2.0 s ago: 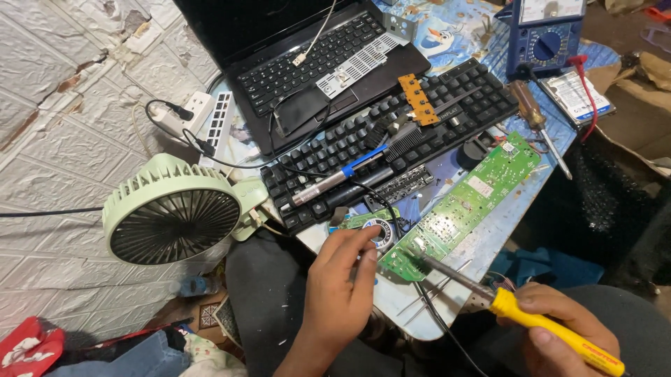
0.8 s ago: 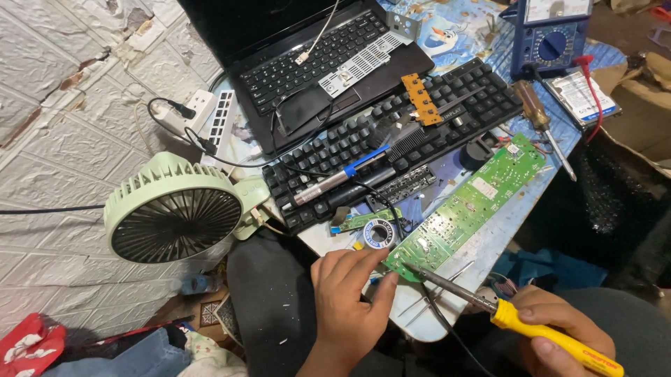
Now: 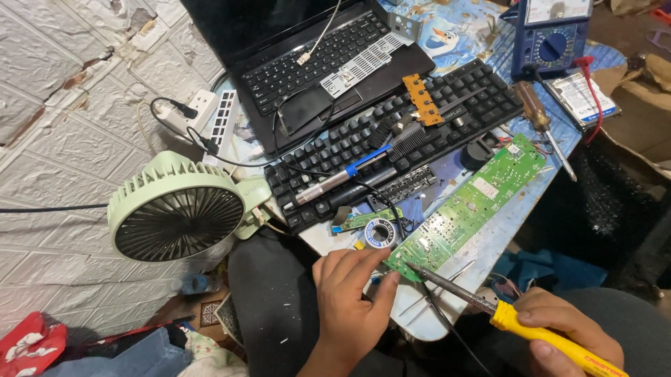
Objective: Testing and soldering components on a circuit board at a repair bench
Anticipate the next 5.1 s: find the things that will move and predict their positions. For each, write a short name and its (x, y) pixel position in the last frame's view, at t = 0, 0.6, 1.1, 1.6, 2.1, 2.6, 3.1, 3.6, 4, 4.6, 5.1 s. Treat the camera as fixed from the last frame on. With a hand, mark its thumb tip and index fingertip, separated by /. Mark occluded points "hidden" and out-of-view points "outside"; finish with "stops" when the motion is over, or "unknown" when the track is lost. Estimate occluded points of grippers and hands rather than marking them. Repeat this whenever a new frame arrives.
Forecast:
yellow-handled soldering iron: (516, 322) (523, 316) (524, 316) (520, 311) (518, 302) (516, 307) (513, 307) (531, 295) (546, 291) (543, 294) (541, 301)
left hand: (396, 273)/(390, 252) (397, 273)/(390, 253) (397, 273)/(392, 253) (397, 273)/(392, 253) (397, 273)/(391, 253) (396, 273)/(391, 253) (396, 273)/(391, 253) (397, 274)/(390, 251) (406, 276)/(392, 251) (417, 283)/(393, 252) (420, 284)/(398, 255)
right hand: (530, 335)/(520, 311) (536, 330)/(526, 305) (537, 329)/(527, 305) (536, 325)/(527, 301) (537, 317)/(525, 292) (539, 325)/(525, 299) (532, 323)/(519, 298) (557, 318)/(542, 288) (582, 317)/(564, 288) (580, 322)/(563, 293) (572, 323)/(556, 295)

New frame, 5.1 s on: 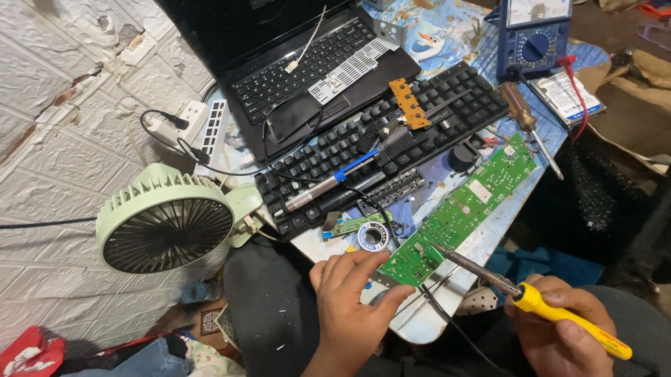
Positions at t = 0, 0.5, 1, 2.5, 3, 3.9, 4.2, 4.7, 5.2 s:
yellow-handled soldering iron: (532, 299) (531, 300) (532, 299) (543, 303) (540, 300) (503, 291) stops
left hand: (411, 287)/(390, 259) (409, 285)/(389, 259) (383, 271)/(384, 253) (370, 251)/(371, 231) stops
right hand: (563, 321)/(547, 293) (565, 321)/(546, 293) (566, 322)/(546, 294) (581, 324)/(559, 298) (579, 323)/(559, 296) (530, 316)/(518, 286) (529, 316)/(516, 286) (529, 313)/(517, 284) (525, 310)/(513, 283)

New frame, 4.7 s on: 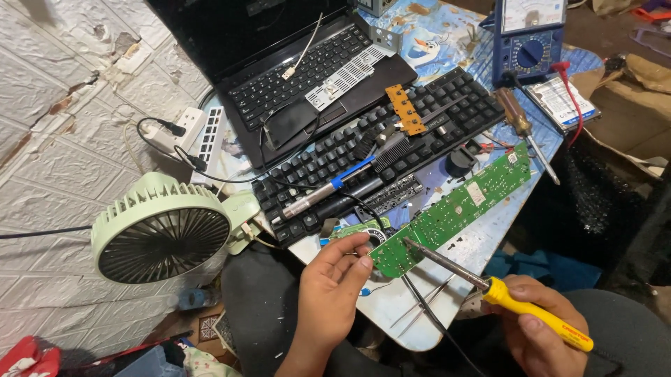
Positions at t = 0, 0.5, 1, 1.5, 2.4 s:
yellow-handled soldering iron: (500, 294) (497, 294) (496, 293) (498, 289) (546, 285)
right hand: (527, 319)/(515, 290) (523, 315)/(511, 288) (521, 317)/(511, 289) (528, 314)/(514, 286) (582, 318)/(568, 288)

